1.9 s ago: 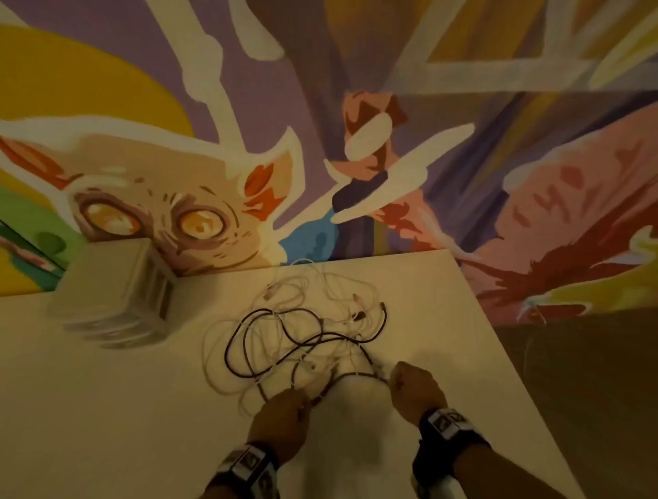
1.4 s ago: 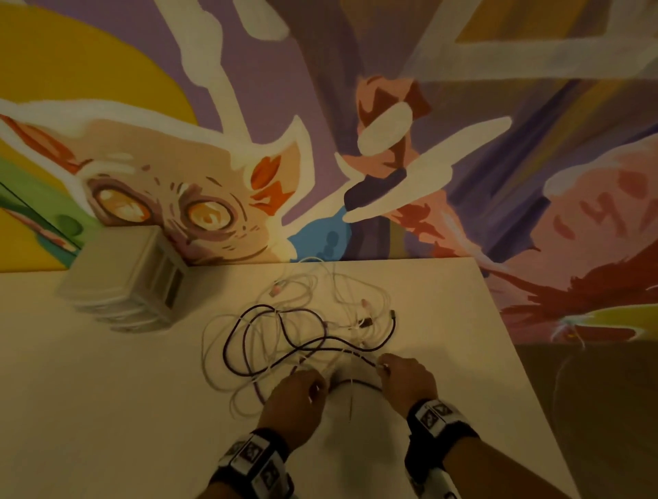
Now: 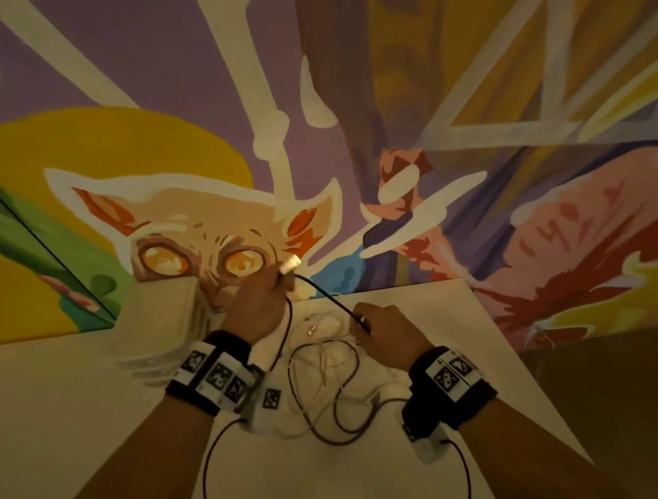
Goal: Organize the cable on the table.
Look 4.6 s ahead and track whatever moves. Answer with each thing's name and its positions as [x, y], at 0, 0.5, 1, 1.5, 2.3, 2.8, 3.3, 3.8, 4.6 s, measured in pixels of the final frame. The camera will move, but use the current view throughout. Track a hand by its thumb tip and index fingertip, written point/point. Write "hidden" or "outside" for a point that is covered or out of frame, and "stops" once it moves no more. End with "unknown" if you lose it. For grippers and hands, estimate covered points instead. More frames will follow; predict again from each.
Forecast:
bunch of black and white cables: [329, 376] [344, 389] [339, 390] [332, 381] [336, 381] [345, 384] [365, 399] [363, 401] [351, 395]
left hand: [288, 272]/[292, 285] [303, 316]/[308, 305] [292, 346]/[304, 357] [275, 318]/[290, 320] [285, 321]/[306, 323] [132, 263]/[149, 274] [337, 289]/[348, 309] [219, 259]/[215, 268] [259, 283]/[266, 294]
right hand: [351, 323]/[358, 331] [361, 352]/[363, 369] [375, 399]/[377, 398] [329, 330]/[322, 318] [309, 335]/[314, 345] [381, 341]/[389, 357] [351, 312]/[361, 332] [390, 313]/[391, 333] [413, 452]/[416, 444]

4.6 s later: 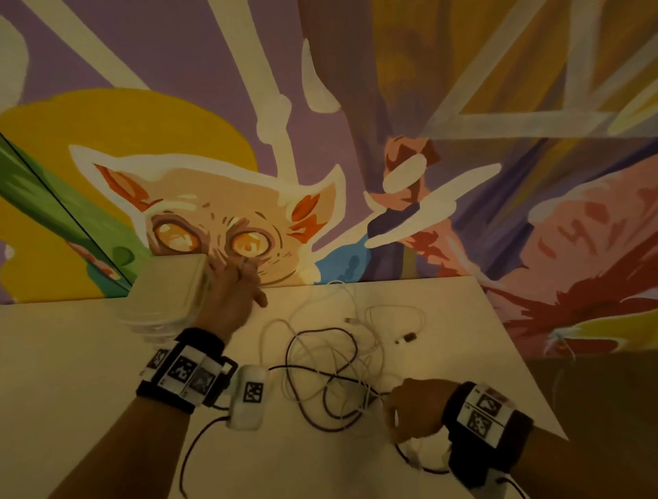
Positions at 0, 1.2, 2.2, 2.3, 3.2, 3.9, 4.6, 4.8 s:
bunch of black and white cables: [331, 376] [338, 370] [336, 370] [338, 372] [352, 374] [354, 377] [335, 372] [333, 373]
left hand: [250, 261]/[258, 273] [290, 322]/[295, 316] [201, 251]/[211, 227] [165, 230]/[159, 210] [203, 189]/[207, 204] [248, 293]/[249, 295] [275, 323]/[285, 323] [278, 327]/[288, 326]
right hand: [388, 437]/[395, 430] [369, 325]/[370, 325] [353, 318]/[360, 330] [368, 325]/[379, 337] [405, 246]/[396, 259] [364, 264]/[365, 274] [344, 347]/[345, 353] [344, 365]/[351, 354]

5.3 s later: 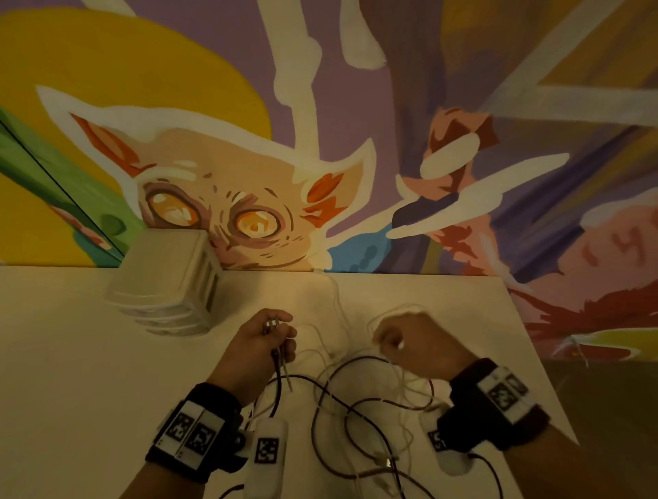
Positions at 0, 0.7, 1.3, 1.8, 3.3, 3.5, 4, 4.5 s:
bunch of black and white cables: [355, 401] [353, 411] [359, 420] [356, 412] [356, 407] [363, 409] [335, 394] [321, 384]
left hand: [283, 327]/[292, 324] [298, 290]/[306, 274] [371, 343]/[371, 341] [311, 248]/[307, 258] [212, 149]/[204, 165] [266, 268]/[250, 277] [258, 333]/[267, 324] [255, 352]/[266, 345]
right hand: [384, 346]/[376, 344] [354, 363]/[352, 369] [367, 342]/[360, 347] [381, 310]/[392, 308] [388, 337]/[397, 336] [391, 286]/[395, 303] [352, 361]/[359, 364] [339, 380]/[337, 363]

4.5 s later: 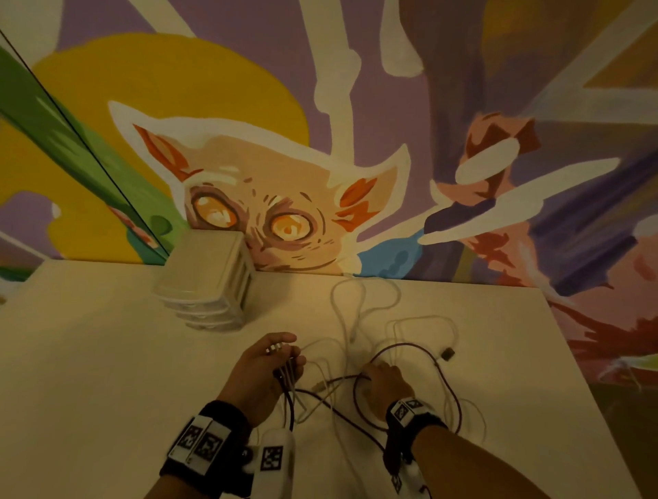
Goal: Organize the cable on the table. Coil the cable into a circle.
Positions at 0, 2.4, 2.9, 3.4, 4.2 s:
bunch of black and white cables: [350, 386] hidden hidden hidden [412, 388]

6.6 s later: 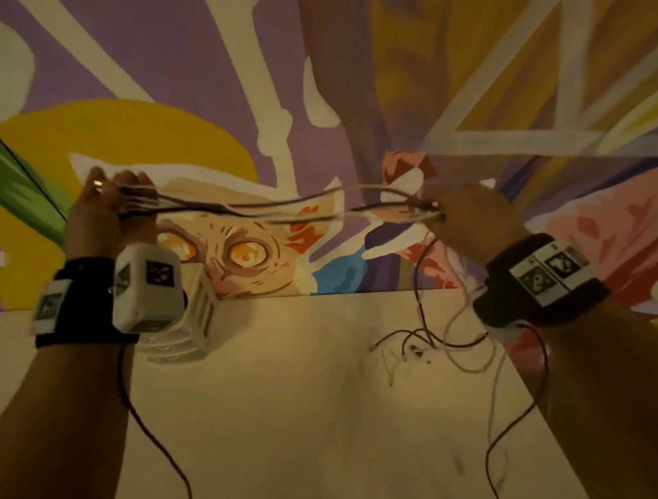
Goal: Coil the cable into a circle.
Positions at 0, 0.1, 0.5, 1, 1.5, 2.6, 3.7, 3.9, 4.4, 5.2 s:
bunch of black and white cables: [329, 211] [331, 265] [329, 310] [363, 340] [381, 306] [312, 291] [313, 265] [320, 265] [303, 265] [302, 282]
right hand: [418, 216]/[423, 211] [400, 286]/[408, 260] [307, 311]/[322, 316] [312, 302]/[325, 321] [351, 275]/[360, 271] [295, 269]/[298, 241] [298, 241]/[298, 248] [291, 241]/[295, 256] [283, 268]/[291, 256] [285, 302]/[295, 250]

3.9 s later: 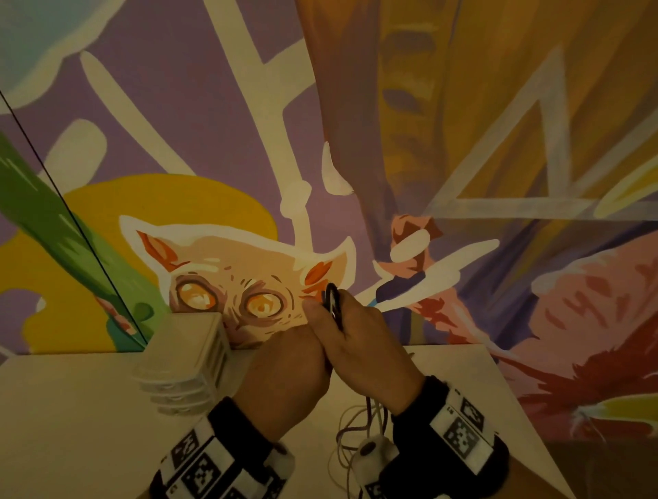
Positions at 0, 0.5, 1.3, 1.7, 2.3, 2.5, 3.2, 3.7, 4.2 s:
bunch of black and white cables: [334, 324] [320, 324] [318, 339] [303, 352] [314, 367] [321, 366] [317, 365] [298, 359] [294, 359]
left hand: [324, 359]/[319, 376] [338, 313]/[337, 289] [291, 298]/[320, 304] [255, 281]/[260, 295] [302, 308]/[341, 345] [345, 371]/[354, 344] [327, 369]/[335, 350] [305, 351]/[317, 346] [319, 323]/[326, 319]
right hand: [311, 305]/[312, 315] [301, 326]/[308, 314] [302, 358]/[312, 309] [318, 376]/[322, 369] [309, 338]/[301, 338] [303, 331]/[291, 305] [309, 319]/[306, 303] [318, 348]/[312, 340] [327, 407]/[333, 395]

